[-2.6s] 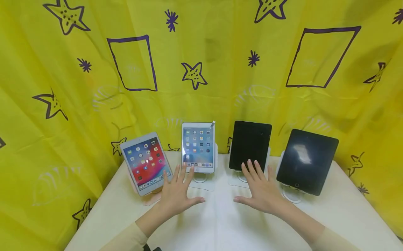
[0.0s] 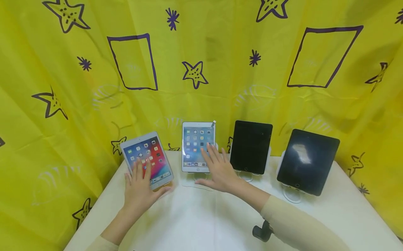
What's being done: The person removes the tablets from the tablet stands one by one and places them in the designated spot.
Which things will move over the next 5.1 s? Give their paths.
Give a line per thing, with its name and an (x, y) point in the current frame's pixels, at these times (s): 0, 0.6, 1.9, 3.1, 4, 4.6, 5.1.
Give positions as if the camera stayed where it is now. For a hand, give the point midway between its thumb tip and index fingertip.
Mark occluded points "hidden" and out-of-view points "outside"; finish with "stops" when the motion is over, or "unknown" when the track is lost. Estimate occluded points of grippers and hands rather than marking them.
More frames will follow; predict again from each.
white tablet with red wallpaper: (147, 163) (147, 163) (147, 162) (147, 164) (147, 162) (152, 163) (163, 173)
left hand: (161, 174) (147, 171) (135, 167) (137, 171) (139, 172) (141, 170) (149, 177)
right hand: (201, 166) (194, 159) (173, 157) (165, 159) (168, 156) (175, 158) (184, 168)

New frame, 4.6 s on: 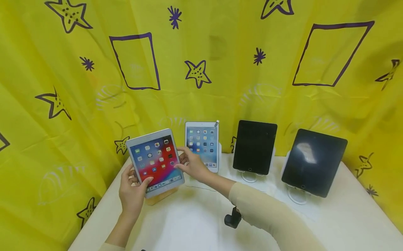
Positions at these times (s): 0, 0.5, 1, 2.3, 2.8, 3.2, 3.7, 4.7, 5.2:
white tablet with red wallpaper: (155, 163) (165, 173) (174, 183) (178, 219) (172, 221) (170, 217) stops
left hand: (144, 170) (152, 177) (160, 184) (165, 221) (159, 222) (159, 216) (158, 217) (167, 197) (173, 180)
right hand: (178, 159) (186, 169) (195, 180) (199, 220) (193, 221) (190, 216) (189, 220) (202, 194) (205, 179)

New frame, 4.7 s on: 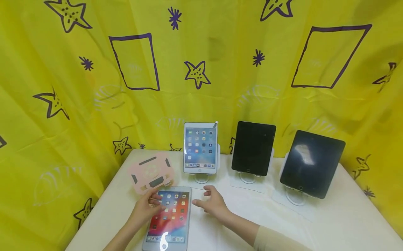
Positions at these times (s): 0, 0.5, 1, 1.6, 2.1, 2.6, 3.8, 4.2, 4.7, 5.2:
white tablet with blue wallpaper: (200, 148) (200, 148) (200, 148) (200, 148) (200, 148) (200, 147) (199, 149) (199, 149) (199, 154) (203, 161)
left hand: (166, 198) (171, 181) (180, 171) (183, 159) (185, 152) (190, 149) (188, 150) (186, 150) (186, 154) (188, 161)
right hand: (201, 195) (204, 180) (211, 169) (216, 157) (216, 151) (213, 149) (218, 148) (218, 148) (218, 152) (222, 160)

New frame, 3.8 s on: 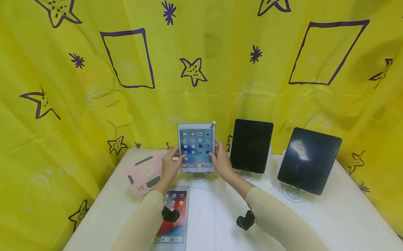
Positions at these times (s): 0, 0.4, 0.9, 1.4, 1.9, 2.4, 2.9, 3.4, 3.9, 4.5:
white tablet with blue wallpaper: (196, 148) (196, 148) (196, 153) (200, 160) (203, 175) (207, 191) (211, 206) (211, 216) stops
left hand: (185, 149) (183, 149) (183, 154) (185, 160) (187, 172) (191, 188) (195, 202) (196, 214) (196, 216) (196, 207)
right hand: (215, 146) (215, 146) (215, 151) (219, 158) (223, 171) (228, 186) (232, 203) (231, 213) (231, 215) (234, 209)

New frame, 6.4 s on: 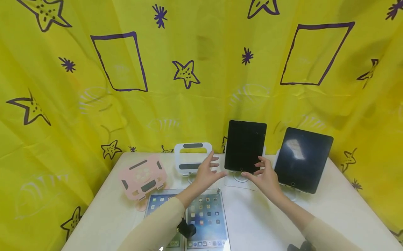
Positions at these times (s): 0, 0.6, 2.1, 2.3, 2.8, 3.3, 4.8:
black tablet: (245, 147) (245, 147) (246, 148) (246, 149) (246, 149) (245, 148) (247, 167)
left hand: (223, 160) (227, 148) (234, 148) (234, 151) (233, 152) (233, 151) (235, 172)
right hand: (254, 165) (260, 155) (261, 149) (261, 152) (262, 154) (261, 153) (266, 169)

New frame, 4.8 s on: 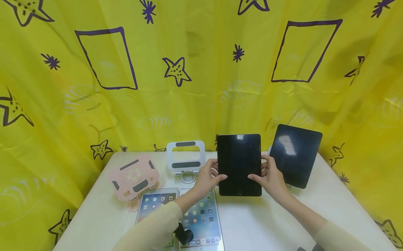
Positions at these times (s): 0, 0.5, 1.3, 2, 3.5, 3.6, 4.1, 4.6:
black tablet: (239, 165) (241, 175) (246, 195) (246, 212) (243, 217) stops
left hand: (227, 170) (229, 181) (233, 201) (232, 215) (231, 216) (232, 213) (238, 199) (246, 186)
right hand: (258, 166) (260, 177) (263, 196) (264, 210) (262, 215) (263, 212) (272, 201) (291, 186)

